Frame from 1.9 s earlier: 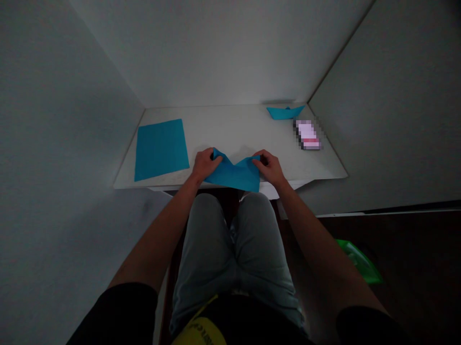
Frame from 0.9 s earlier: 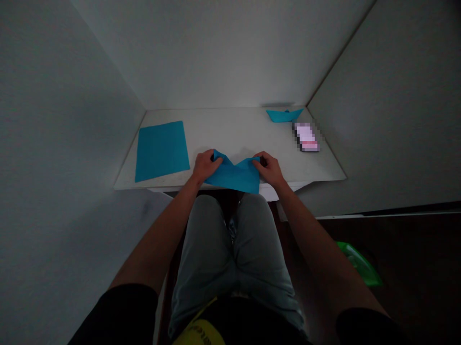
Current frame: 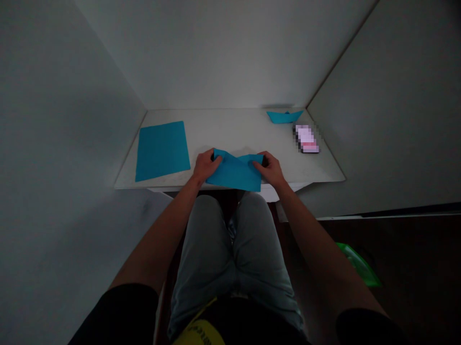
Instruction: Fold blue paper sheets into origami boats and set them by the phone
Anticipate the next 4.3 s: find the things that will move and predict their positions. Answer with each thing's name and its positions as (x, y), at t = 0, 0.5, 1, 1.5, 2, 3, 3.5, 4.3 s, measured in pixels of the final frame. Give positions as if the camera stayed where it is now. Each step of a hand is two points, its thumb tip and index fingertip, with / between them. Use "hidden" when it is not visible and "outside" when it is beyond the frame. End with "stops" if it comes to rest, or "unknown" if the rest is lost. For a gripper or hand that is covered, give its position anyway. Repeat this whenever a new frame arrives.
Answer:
folded blue origami paper: (236, 172) (237, 166) (237, 174) (237, 165) (228, 129) (228, 160) (232, 162) (236, 164)
left hand: (219, 157)/(217, 160) (220, 152)/(214, 158) (229, 161)/(226, 161) (219, 152)/(215, 154) (206, 132)/(204, 132) (215, 159)/(215, 157) (227, 167)/(228, 163) (224, 170)/(232, 168)
right hand: (252, 162)/(256, 160) (252, 161)/(259, 162) (249, 164)/(247, 163) (255, 156)/(260, 155) (256, 156)/(262, 147) (239, 184)/(237, 170) (240, 164)/(242, 164) (238, 185)/(235, 174)

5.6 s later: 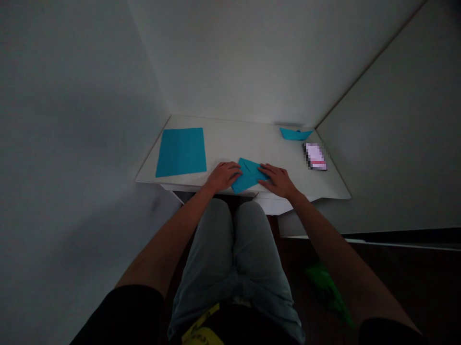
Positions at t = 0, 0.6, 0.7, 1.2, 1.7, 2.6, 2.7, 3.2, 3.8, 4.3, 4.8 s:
folded blue origami paper: (248, 173) (254, 175) (254, 175) (253, 169) (253, 173) (253, 173) (252, 176) (255, 174) (252, 182) (253, 188) (253, 188)
left hand: (240, 176)/(243, 174) (242, 181)/(243, 179) (243, 184)/(243, 180) (237, 170)/(236, 169) (233, 167)/(233, 167) (241, 190)/(246, 173) (240, 192)/(245, 177) (241, 167)/(237, 169) (233, 184)/(238, 178) (236, 184)/(236, 181) (235, 184)/(231, 177)
right hand: (260, 181)/(257, 169) (263, 184)/(267, 169) (263, 183)/(267, 169) (266, 180)/(266, 171) (271, 174)/(269, 174) (262, 193)/(262, 175) (262, 195)/(261, 177) (276, 169)/(273, 169) (272, 185)/(265, 178) (272, 187)/(268, 183) (268, 188)/(269, 176)

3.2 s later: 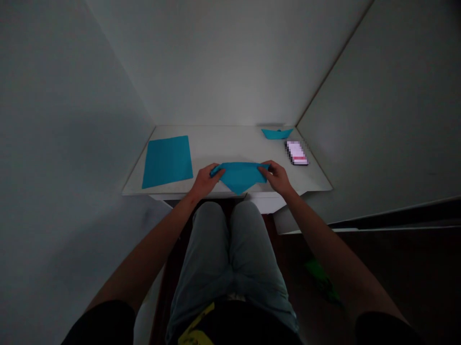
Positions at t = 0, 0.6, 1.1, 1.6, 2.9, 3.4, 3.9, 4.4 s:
folded blue origami paper: (240, 175) (239, 183) (241, 189) (241, 189) (242, 187) (242, 189) (242, 171) (241, 169)
left hand: (225, 170)/(222, 172) (220, 187)/(225, 180) (223, 187)/(224, 183) (223, 187)/(219, 180) (219, 185)/(226, 182) (226, 190)/(225, 187) (226, 174)/(223, 173) (224, 173)/(223, 171)
right hand: (258, 168)/(257, 168) (258, 184)/(251, 178) (258, 186)/(255, 183) (255, 188)/(256, 176) (262, 185)/(257, 183) (255, 191)/(254, 184) (259, 172)/(259, 174) (256, 176)/(260, 173)

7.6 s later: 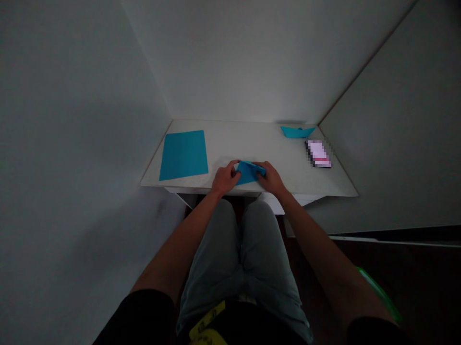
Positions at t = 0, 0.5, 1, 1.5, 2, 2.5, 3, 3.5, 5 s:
folded blue origami paper: (248, 172) (248, 175) (250, 177) (252, 180) stops
left hand: (238, 173)/(241, 162) (237, 173)/(240, 164) (237, 177)/(242, 173) (246, 183)/(246, 178) (243, 177)/(244, 173) (243, 178)/(245, 177) (243, 178)/(245, 177) (241, 178)/(245, 176) (245, 181)/(244, 176)
right hand: (257, 174)/(251, 164) (262, 178)/(254, 170) (264, 180)/(260, 176) stops

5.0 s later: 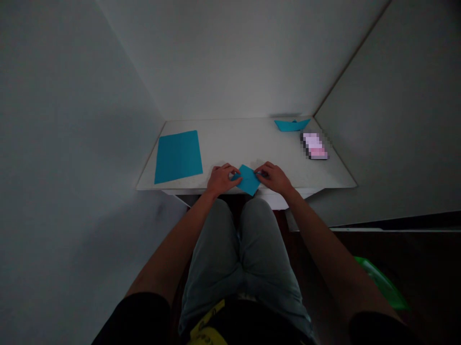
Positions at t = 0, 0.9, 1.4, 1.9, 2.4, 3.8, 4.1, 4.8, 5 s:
folded blue origami paper: (248, 180) (246, 179) (247, 170) (243, 166) (243, 169) (252, 170) stops
left hand: (240, 179)/(240, 174) (245, 191)/(245, 173) (240, 176)/(238, 177) (235, 167)/(236, 165) (237, 170)/(236, 166) (253, 181)/(248, 164) stops
right hand: (256, 175)/(254, 173) (252, 193)/(248, 172) (255, 174)/(257, 177) (251, 166)/(251, 166) (251, 169)/(252, 168) (249, 172)/(253, 161) stops

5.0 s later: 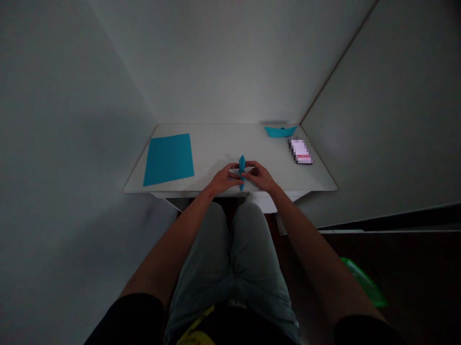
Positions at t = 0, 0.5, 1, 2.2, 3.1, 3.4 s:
left hand: (243, 183)/(240, 167) (241, 180)/(241, 166) (238, 173)/(239, 163) (239, 171)/(234, 159) (236, 166)/(238, 167) (235, 166)/(235, 164)
right hand: (241, 175)/(242, 165) (243, 174)/(244, 163) (244, 174)/(244, 162) (241, 177)/(243, 161) (245, 168)/(245, 167) (247, 168)/(247, 163)

